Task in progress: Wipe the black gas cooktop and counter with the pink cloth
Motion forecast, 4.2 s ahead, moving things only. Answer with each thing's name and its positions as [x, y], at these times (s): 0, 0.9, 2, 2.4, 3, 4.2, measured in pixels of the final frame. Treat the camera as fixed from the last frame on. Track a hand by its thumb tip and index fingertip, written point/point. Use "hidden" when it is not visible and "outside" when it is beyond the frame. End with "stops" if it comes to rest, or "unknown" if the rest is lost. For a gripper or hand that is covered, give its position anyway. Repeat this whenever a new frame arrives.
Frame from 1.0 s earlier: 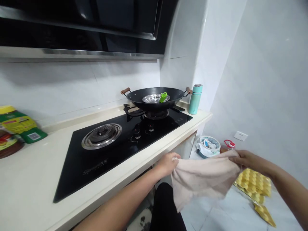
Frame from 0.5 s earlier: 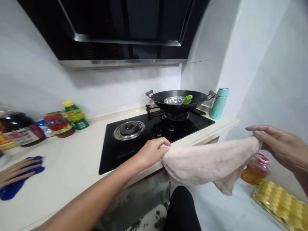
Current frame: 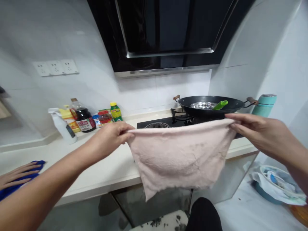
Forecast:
pink cloth: [179, 157] [155, 154] [156, 155] [169, 155] [180, 149] [132, 161]
left hand: [134, 134]/[135, 134] [124, 138]/[122, 142] [135, 141]/[130, 142] [174, 142]/[171, 142] [195, 153]/[188, 141] [144, 157]/[140, 148]
right hand: [231, 123]/[226, 116] [185, 132]/[184, 134] [199, 137]/[197, 140] [200, 136]/[198, 140] stops

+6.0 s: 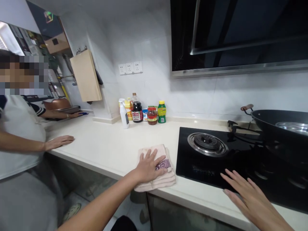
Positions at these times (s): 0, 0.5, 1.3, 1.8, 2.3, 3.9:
pink cloth: [155, 168] [169, 135] [149, 138] [137, 162] [177, 188] hidden
left hand: [168, 169]/[165, 156] [178, 134]/[174, 130] [158, 135]/[153, 132] [148, 162]/[145, 152] [198, 215]/[192, 183] [161, 170]/[160, 162]

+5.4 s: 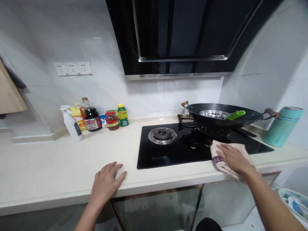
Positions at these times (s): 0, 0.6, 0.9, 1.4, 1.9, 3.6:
pink cloth: [232, 160] [175, 164] [179, 148] [179, 146] [168, 155] [147, 132]
left hand: [123, 172]/[122, 166] [122, 173]/[122, 167] [123, 174]/[122, 167] [123, 174]/[123, 168] [137, 164]/[134, 153] [142, 160]/[140, 147]
right hand: [216, 151]/[215, 147] [163, 161]/[161, 151] [168, 145]/[168, 140] [169, 142]/[173, 139] [158, 155]/[159, 147] [140, 137]/[142, 135]

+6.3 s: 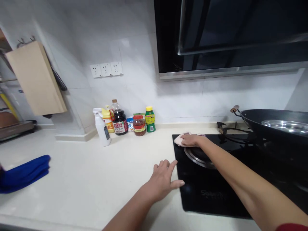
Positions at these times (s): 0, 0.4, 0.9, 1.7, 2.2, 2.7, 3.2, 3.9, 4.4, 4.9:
pink cloth: [188, 140] [185, 159] [236, 169] outside outside outside outside hidden hidden [288, 165]
left hand: [184, 182]/[178, 163] [175, 170]/[170, 154] [174, 169]/[173, 160] [176, 175]/[174, 167] [178, 177]/[176, 169] [178, 177]/[176, 171] [178, 176]/[176, 170] [178, 177]/[176, 171] stops
right hand: [180, 143]/[180, 139] [178, 173]/[173, 159] [227, 167]/[222, 162] [297, 220]/[285, 210] unknown

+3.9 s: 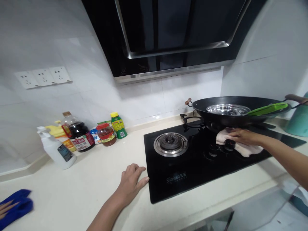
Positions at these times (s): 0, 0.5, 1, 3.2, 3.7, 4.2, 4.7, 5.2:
pink cloth: hidden hidden [222, 138] hidden [153, 140] [164, 160] [178, 166] [190, 165]
left hand: [147, 177]/[147, 172] [149, 176]/[147, 171] [149, 176]/[147, 171] [153, 182]/[148, 172] [149, 177]/[146, 166] [146, 174]/[144, 165] [191, 177]/[185, 160] [219, 174]/[205, 160]

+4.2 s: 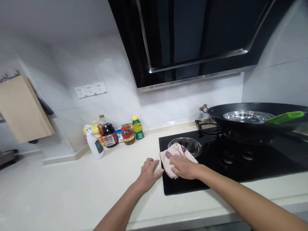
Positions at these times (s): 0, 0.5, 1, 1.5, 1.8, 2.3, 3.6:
pink cloth: [177, 159] [191, 165] [202, 166] [173, 178] [153, 183] [204, 178] [136, 212]
left hand: [161, 169]/[159, 162] [202, 176]/[198, 161] [232, 177]/[219, 164] [193, 181]/[183, 168] [166, 179]/[164, 172] [234, 186]/[221, 168] [155, 215]/[147, 200]
right hand: [172, 168]/[170, 167] [215, 173]/[207, 170] [232, 170]/[224, 166] [225, 179]/[220, 172] [227, 179]/[221, 172] [235, 171]/[225, 166] [232, 179]/[225, 172]

